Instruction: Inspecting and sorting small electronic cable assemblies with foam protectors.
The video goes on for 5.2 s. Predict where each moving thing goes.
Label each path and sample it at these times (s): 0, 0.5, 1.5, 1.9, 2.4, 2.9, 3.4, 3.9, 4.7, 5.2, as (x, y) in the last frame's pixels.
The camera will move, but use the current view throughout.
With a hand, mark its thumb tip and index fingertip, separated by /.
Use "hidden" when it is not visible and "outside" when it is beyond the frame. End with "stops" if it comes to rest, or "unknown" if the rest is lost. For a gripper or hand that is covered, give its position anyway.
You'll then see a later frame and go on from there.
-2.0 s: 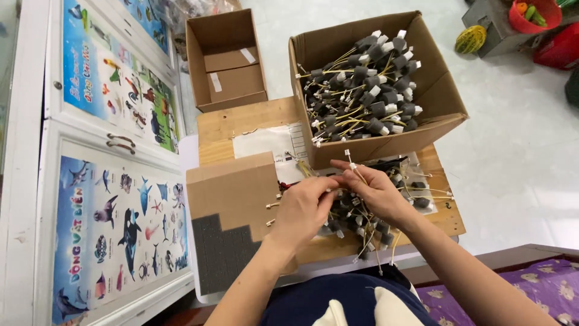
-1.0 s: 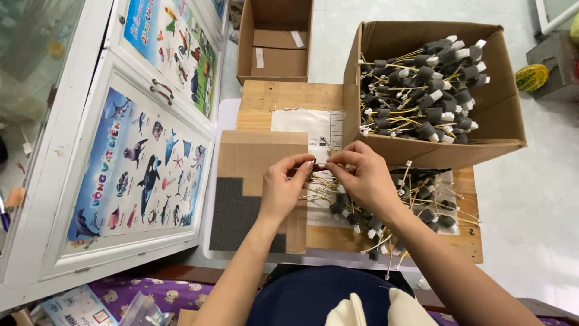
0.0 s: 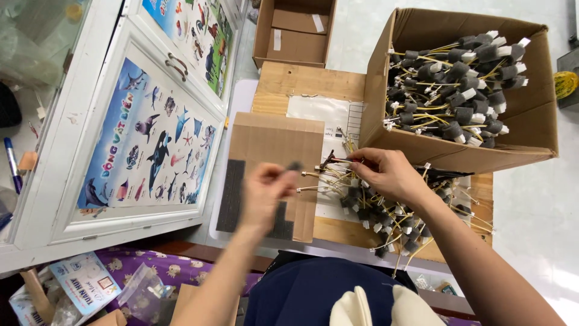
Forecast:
yellow cable assembly with white connectors: (358, 163) (362, 165) (358, 170) (356, 179) (360, 179) (409, 84) (392, 91) stops
yellow cable assembly with white connectors: hidden hidden hidden hidden hidden hidden (406, 167) (352, 158) (364, 166) (365, 165)
small gray foam strip: (294, 168) (345, 169) (345, 173) (342, 172) (351, 178) (365, 136) (379, 97) stops
small gray foam strip: (241, 170) (241, 170) (241, 170) (241, 170) (241, 170) (241, 170) (238, 169) (234, 168) (345, 171) (347, 169)
left hand: (292, 174)/(286, 173) (340, 174)/(337, 177) (341, 170)/(351, 161) (318, 150)/(335, 140) (355, 182)/(352, 138) (415, 102)/(412, 57) (245, 183)/(252, 154) (244, 182)/(232, 168) (340, 176)/(337, 174) (335, 169)/(339, 179)
right hand: (353, 167)/(352, 161) (357, 167)/(353, 161) (358, 172)/(358, 170) (357, 183)/(358, 175) (366, 174)/(363, 182) (379, 200)/(378, 192) (408, 174)/(398, 176) (344, 158)/(342, 154) (357, 167)/(355, 157) (361, 166)/(363, 160)

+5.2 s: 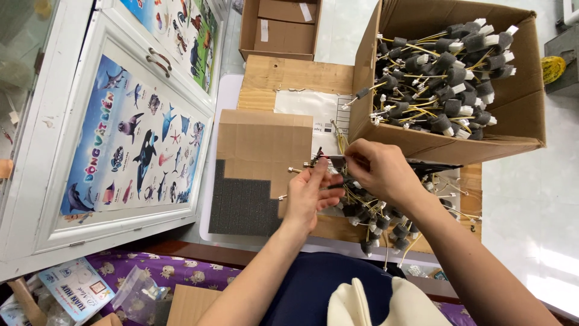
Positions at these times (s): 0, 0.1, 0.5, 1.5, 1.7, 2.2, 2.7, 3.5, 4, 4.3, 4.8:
yellow cable assembly with white connectors: (353, 159) (357, 156) (357, 171) (362, 174) (351, 163) hidden hidden hidden hidden hidden hidden
yellow cable assembly with white connectors: hidden hidden hidden hidden hidden hidden (436, 232) (419, 168) (377, 183) (353, 156) (350, 157)
small gray foam strip: (337, 163) (339, 158) (342, 170) (350, 175) (333, 160) hidden hidden hidden hidden hidden hidden
left hand: (323, 164)/(328, 174) (311, 156)/(335, 172) (340, 174)/(342, 159) (351, 181)/(350, 145) (339, 161)/(334, 138) (464, 90)/(474, 56) (385, 223)/(416, 209) (403, 211)/(402, 205) (348, 178)/(351, 172) (322, 150)/(324, 145) (280, 232)/(285, 213)
right hand: (348, 160)/(350, 154) (353, 158)/(355, 154) (355, 171)/(355, 169) (362, 172)/(357, 179) (386, 162)/(368, 149) (466, 177)/(455, 168) (428, 239)/(427, 243) (421, 184)/(398, 166) (384, 181)/(404, 156) (344, 159)/(342, 147) (341, 164)/(331, 144)

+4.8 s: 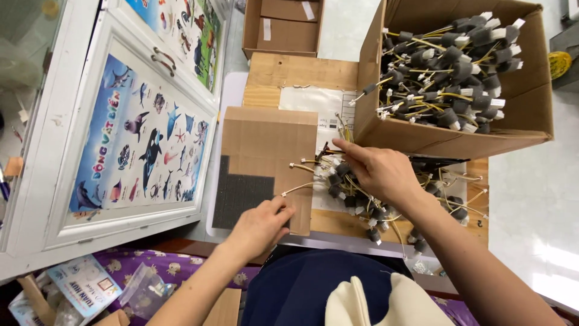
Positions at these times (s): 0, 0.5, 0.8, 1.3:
small gray foam strip: (284, 225) (268, 222) (328, 164) (338, 160)
left hand: (285, 230)/(290, 211) (285, 235)/(283, 225) (319, 171)/(313, 159) (333, 169)/(330, 167)

